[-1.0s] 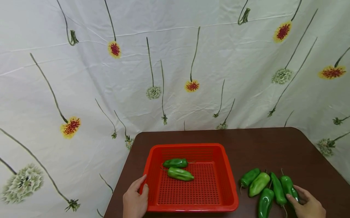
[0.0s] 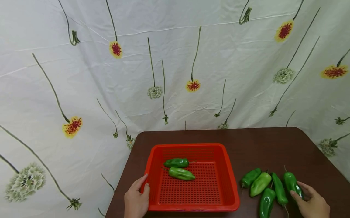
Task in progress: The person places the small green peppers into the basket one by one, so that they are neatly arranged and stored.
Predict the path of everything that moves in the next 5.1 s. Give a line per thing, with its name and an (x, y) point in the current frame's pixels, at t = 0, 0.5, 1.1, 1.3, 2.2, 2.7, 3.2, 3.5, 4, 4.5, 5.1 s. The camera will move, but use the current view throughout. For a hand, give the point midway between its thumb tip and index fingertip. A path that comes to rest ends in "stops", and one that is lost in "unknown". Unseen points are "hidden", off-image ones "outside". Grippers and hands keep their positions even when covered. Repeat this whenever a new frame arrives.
plump green pepper: (293, 185) (292, 170) (285, 152) (281, 147) (251, 133) (231, 135) (219, 139) (213, 142) (202, 143) (188, 145) (176, 155)
right hand: (287, 187) (286, 170) (278, 153) (275, 148) (245, 135) (225, 136) (213, 140) (207, 144) (196, 145) (182, 146) (171, 156)

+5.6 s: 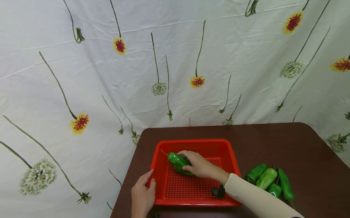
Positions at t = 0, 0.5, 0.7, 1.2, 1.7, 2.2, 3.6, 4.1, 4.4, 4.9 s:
plump green pepper: (179, 161) (179, 169) (179, 170) (182, 173) (183, 176) stops
right hand: (173, 161) (172, 168) (173, 170) (174, 172) (176, 174) (177, 175) (177, 163) (177, 150) (182, 142) (198, 132)

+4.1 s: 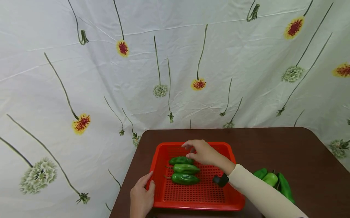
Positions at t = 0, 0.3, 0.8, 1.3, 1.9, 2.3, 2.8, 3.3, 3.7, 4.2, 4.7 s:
right hand: (177, 152) (182, 144) (199, 134) (214, 135) (230, 143) (237, 148) (241, 156) (248, 159) (251, 166) (258, 170) (269, 175)

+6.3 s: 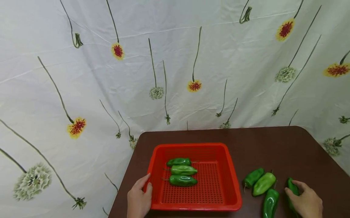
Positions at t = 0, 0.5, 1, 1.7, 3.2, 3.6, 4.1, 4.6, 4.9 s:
slender green pepper: (293, 194) (296, 190) (295, 175) (284, 155) (239, 138) (223, 138) (203, 144) (191, 151) (187, 154)
right hand: (281, 185) (285, 181) (283, 169) (271, 150) (226, 136) (210, 137) (191, 143) (180, 151) (176, 154)

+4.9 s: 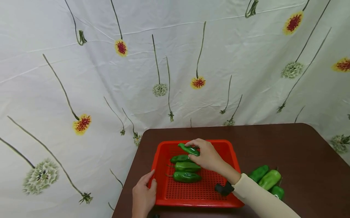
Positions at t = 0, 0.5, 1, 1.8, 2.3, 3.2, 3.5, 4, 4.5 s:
slender green pepper: (191, 151) (187, 158) (184, 165) (183, 172) (183, 177) (184, 187) (184, 187) (184, 191) (184, 191)
right hand: (180, 151) (176, 158) (173, 165) (171, 173) (170, 177) (170, 183) (170, 183) (169, 181) (167, 173)

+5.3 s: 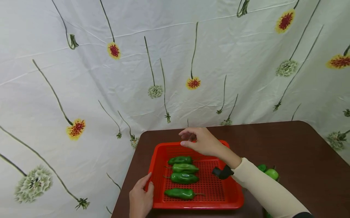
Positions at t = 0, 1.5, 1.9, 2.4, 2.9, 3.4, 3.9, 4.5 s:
right hand: (174, 141) (227, 125) (244, 134) (265, 152) (270, 164) (269, 174) (266, 177) (263, 180)

